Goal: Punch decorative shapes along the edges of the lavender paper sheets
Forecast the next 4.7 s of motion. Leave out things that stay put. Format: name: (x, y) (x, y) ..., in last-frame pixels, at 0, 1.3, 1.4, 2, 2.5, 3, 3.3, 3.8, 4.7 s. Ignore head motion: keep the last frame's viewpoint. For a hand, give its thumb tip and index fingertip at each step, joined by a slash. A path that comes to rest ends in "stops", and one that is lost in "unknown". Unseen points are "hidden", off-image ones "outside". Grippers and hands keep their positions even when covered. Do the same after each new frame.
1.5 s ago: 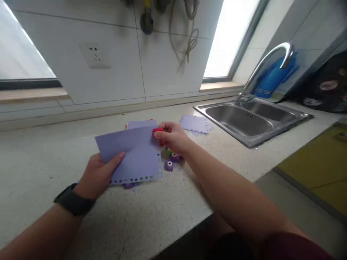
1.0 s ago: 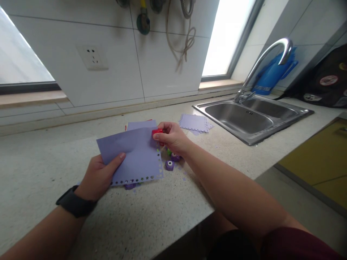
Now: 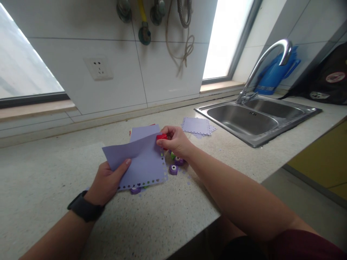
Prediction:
lavender paper sheet: (138, 162) (136, 157) (135, 156) (135, 157) (132, 155) (127, 150) (115, 142) (114, 139) (128, 147)
red craft punch: (162, 138) (170, 130) (170, 132) hidden hidden (170, 154) (169, 158) stops
left hand: (131, 160)/(132, 159) (128, 156)/(130, 153) (128, 156)/(129, 152) (128, 156)/(128, 152) (125, 155)/(124, 150) (120, 151)/(120, 146) (109, 146)/(108, 144) (103, 145)/(109, 141) (121, 152)/(122, 149)
right hand: (155, 143)/(162, 138) (168, 129)/(168, 131) (168, 130)/(168, 133) (172, 142)/(175, 144) (169, 148)/(175, 150) (168, 150)/(174, 156) (169, 153)/(171, 158) (151, 162)/(141, 153) (154, 149)/(155, 150)

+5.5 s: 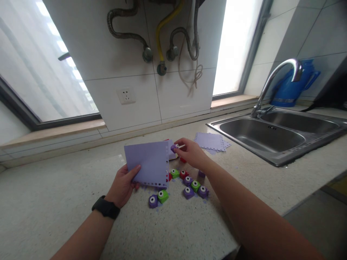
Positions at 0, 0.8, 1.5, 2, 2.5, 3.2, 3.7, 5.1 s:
lavender paper sheet: (148, 163) (149, 163) (148, 162) (148, 162) (147, 161) (148, 169) (153, 173) (141, 156)
purple craft punch: (175, 148) (175, 142) (174, 145) (174, 146) (173, 149) (173, 153) (173, 159) (164, 157)
left hand: (142, 166)/(142, 164) (142, 167)/(141, 164) (141, 167)/(140, 165) (142, 167)/(140, 166) (140, 166)/(136, 159) (138, 164)/(139, 160) (141, 167)/(144, 162) (151, 170)/(153, 186)
right hand: (173, 149)/(174, 146) (175, 150)/(178, 138) (173, 155)/(176, 141) (174, 155)/(175, 142) (173, 151)/(173, 145) (174, 152)/(171, 148) (173, 159)/(168, 154) (164, 157)/(164, 151)

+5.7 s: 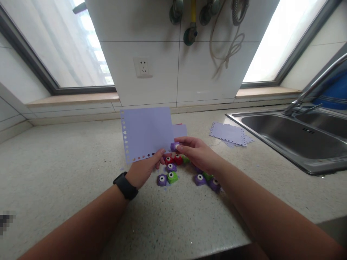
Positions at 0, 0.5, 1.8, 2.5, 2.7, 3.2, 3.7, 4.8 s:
purple craft punch: (175, 147) (175, 148) (176, 152) (178, 153) stops
right hand: (176, 147)/(173, 141) (176, 149)/(174, 144) (175, 155)/(173, 150) (176, 156)/(177, 153) (176, 157)/(177, 153) (175, 156)/(176, 153) (175, 156)/(176, 153) (175, 160)/(179, 153)

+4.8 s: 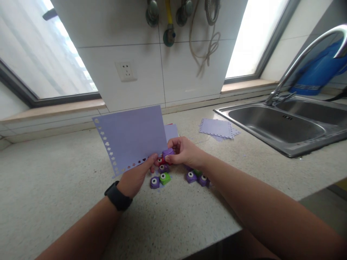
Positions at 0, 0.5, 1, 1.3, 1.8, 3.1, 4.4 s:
lavender paper sheet: (132, 138) (129, 137) (131, 135) (134, 135) (159, 136) (166, 129) (159, 138)
purple craft punch: (168, 154) (169, 148) (177, 136) (180, 137) hidden hidden hidden
left hand: (155, 154)/(154, 171) (151, 152)/(153, 166) (150, 152)/(152, 164) (149, 152)/(150, 157) (151, 150)/(151, 155) (148, 148)/(154, 151) (144, 147)/(150, 155)
right hand: (164, 161)/(168, 154) (166, 150)/(167, 148) (174, 136)/(173, 136) (177, 138)/(176, 138) (177, 149)/(182, 151) (181, 128)/(182, 132) (177, 133)/(178, 136)

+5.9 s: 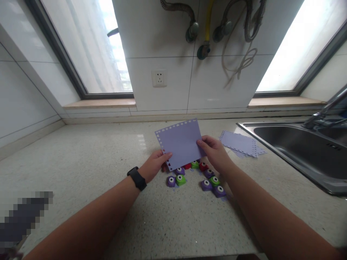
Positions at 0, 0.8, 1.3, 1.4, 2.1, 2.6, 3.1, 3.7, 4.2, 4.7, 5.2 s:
lavender paper sheet: (181, 144) (167, 134) (164, 132) (164, 132) (166, 135) (168, 141) (170, 143) (169, 148) (171, 147) (172, 147) (177, 147)
green craft punch: (195, 165) (195, 165) (195, 161) (195, 160) (207, 133) (209, 132) (208, 135) (207, 139) (208, 141) (205, 141) (201, 142)
left hand: (172, 152)/(172, 161) (167, 147)/(166, 149) (166, 145)/(165, 148) (166, 146)/(166, 147) (171, 151)/(170, 147) (172, 152)/(169, 148) (171, 152)/(168, 150) stops
right hand: (197, 141)/(197, 144) (197, 158)/(195, 157) (196, 165)/(192, 159) (195, 164)/(193, 158) (205, 137)/(209, 131) (210, 136)/(212, 129) (203, 144)/(210, 131) (201, 148)/(210, 135) (201, 148)/(210, 136) (198, 150)/(208, 137) (195, 148)/(201, 140)

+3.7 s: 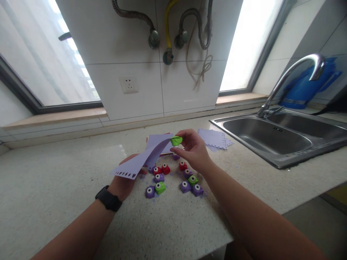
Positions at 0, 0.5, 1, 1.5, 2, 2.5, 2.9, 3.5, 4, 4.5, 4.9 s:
lavender paper sheet: (144, 156) (146, 155) (147, 154) (152, 153) (144, 144) (144, 142) (144, 141) (141, 142) stops
green craft punch: (177, 141) (177, 143) (175, 143) (173, 145) (167, 148) (165, 151) (163, 155) (159, 161) stops
left hand: (146, 163)/(143, 157) (145, 161)/(144, 158) (146, 162)/(144, 159) (147, 161)/(145, 159) (151, 162)/(148, 170) (151, 161)/(149, 173) (151, 161)/(150, 167) (150, 159)/(150, 162) (150, 160)/(151, 162) (149, 159)/(149, 159) (149, 159)/(149, 158)
right hand: (172, 151)/(179, 137) (172, 151)/(178, 139) (170, 153)/(177, 139) (166, 152)/(173, 143) (166, 147)/(169, 150) (164, 152)/(164, 152) (162, 156)/(163, 156) (158, 160)/(159, 164) (157, 163)/(160, 168) (158, 164)/(158, 163) (158, 164)/(159, 162)

